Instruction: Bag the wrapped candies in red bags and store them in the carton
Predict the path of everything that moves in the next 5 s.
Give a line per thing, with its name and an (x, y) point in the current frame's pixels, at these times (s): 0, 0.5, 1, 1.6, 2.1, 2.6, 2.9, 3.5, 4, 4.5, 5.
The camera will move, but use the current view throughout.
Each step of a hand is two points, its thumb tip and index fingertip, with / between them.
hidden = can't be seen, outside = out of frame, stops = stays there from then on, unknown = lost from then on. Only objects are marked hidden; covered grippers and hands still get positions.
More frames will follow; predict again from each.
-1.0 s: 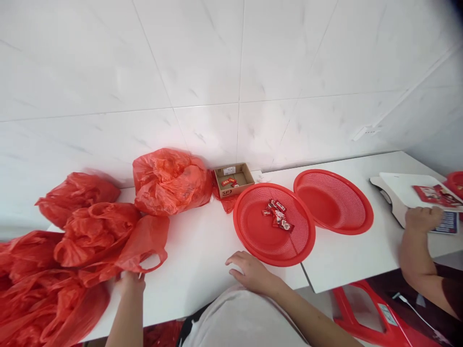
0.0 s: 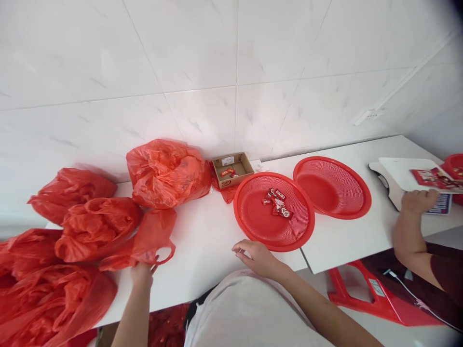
translucent red plastic bag: hidden (209, 223) (210, 235) (201, 246) (202, 263) (176, 261) (153, 260) stops
small red plastic bag: hidden hidden hidden hidden (134, 267) (169, 255) (212, 247) (213, 243) (207, 254) (220, 251) (221, 245)
right hand: (238, 254)/(232, 253) (214, 249)/(207, 244) (225, 260)/(219, 257) (224, 258)/(222, 249) (221, 252)/(222, 252) unknown

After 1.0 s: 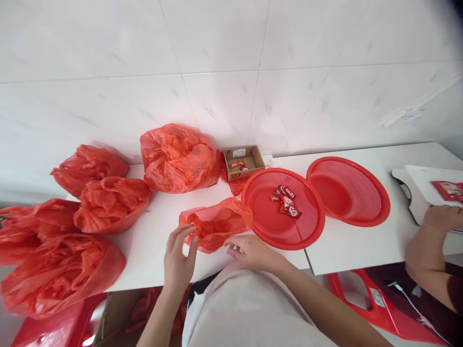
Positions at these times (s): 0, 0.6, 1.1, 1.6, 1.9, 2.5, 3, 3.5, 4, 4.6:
translucent red plastic bag: (216, 224) (206, 233) (206, 249) (181, 244) (161, 240) stops
small red plastic bag: hidden hidden (142, 245) (176, 238) (219, 236) (219, 232) (212, 242) (225, 240) (226, 235) (222, 232)
left hand: (196, 237)/(194, 226) (203, 240)/(203, 245) (131, 250)/(134, 233) (152, 251)/(156, 236) (197, 232)/(206, 222) (185, 234)/(185, 228) (206, 233)/(202, 228) (200, 240)/(199, 232) (207, 245)/(208, 246) (209, 244)/(208, 241)
right hand: (229, 250)/(223, 246) (227, 247)/(226, 239) (225, 242)/(225, 242) unknown

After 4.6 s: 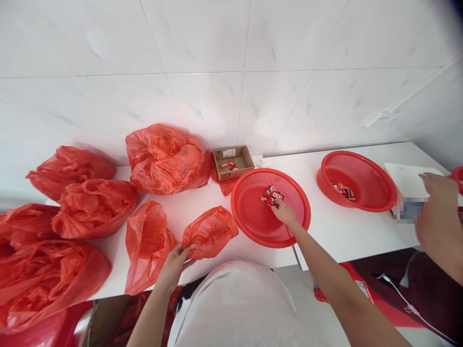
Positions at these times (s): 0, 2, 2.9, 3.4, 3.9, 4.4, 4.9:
small red plastic bag: (211, 232) (203, 244) (199, 243) (204, 238) stops
red and white wrapped candies: (273, 198) (215, 239) (204, 241) stops
left hand: (197, 244)/(196, 242) (190, 265)/(186, 249) (184, 253)/(175, 239) (185, 251)/(185, 247) (188, 251)/(185, 244) (182, 246)/(183, 239) (177, 252)/(177, 243)

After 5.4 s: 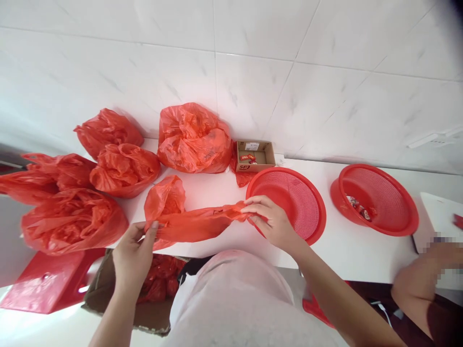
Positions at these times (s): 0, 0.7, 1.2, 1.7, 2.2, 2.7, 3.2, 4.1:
small red plastic bag: (197, 224) (225, 235) (218, 237) (221, 235) (222, 224) (226, 231) (224, 234) (218, 234)
right hand: (254, 214)/(244, 213) (247, 239)/(237, 242) (232, 236)/(227, 232) (223, 221)/(211, 215) (244, 199)/(242, 206) (231, 207)/(230, 212) (235, 210)/(233, 205) (221, 223)/(216, 222)

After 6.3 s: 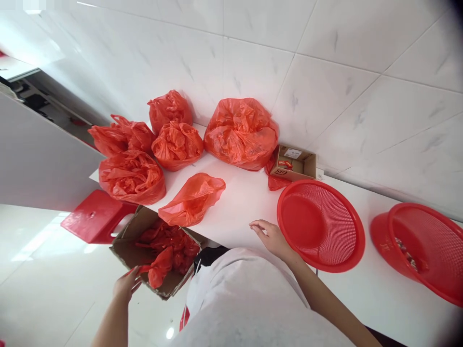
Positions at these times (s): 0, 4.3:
left hand: (140, 265)/(139, 270) (259, 221)/(259, 206)
right hand: (254, 226)/(249, 227) (405, 266)/(426, 270)

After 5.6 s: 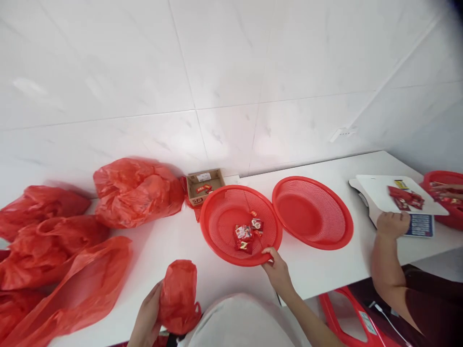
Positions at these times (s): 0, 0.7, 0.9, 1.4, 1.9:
small red plastic bag: (179, 296) (203, 263) (204, 258) (199, 269) (197, 279)
left hand: (169, 282)/(170, 283) (183, 252)/(183, 246) (169, 261)/(170, 257) (188, 263)/(175, 242) (171, 279)/(166, 269)
right hand: (262, 260)/(260, 255) (206, 265)/(205, 262) (217, 244)/(218, 248) (196, 255)/(199, 253) (208, 258)/(210, 252)

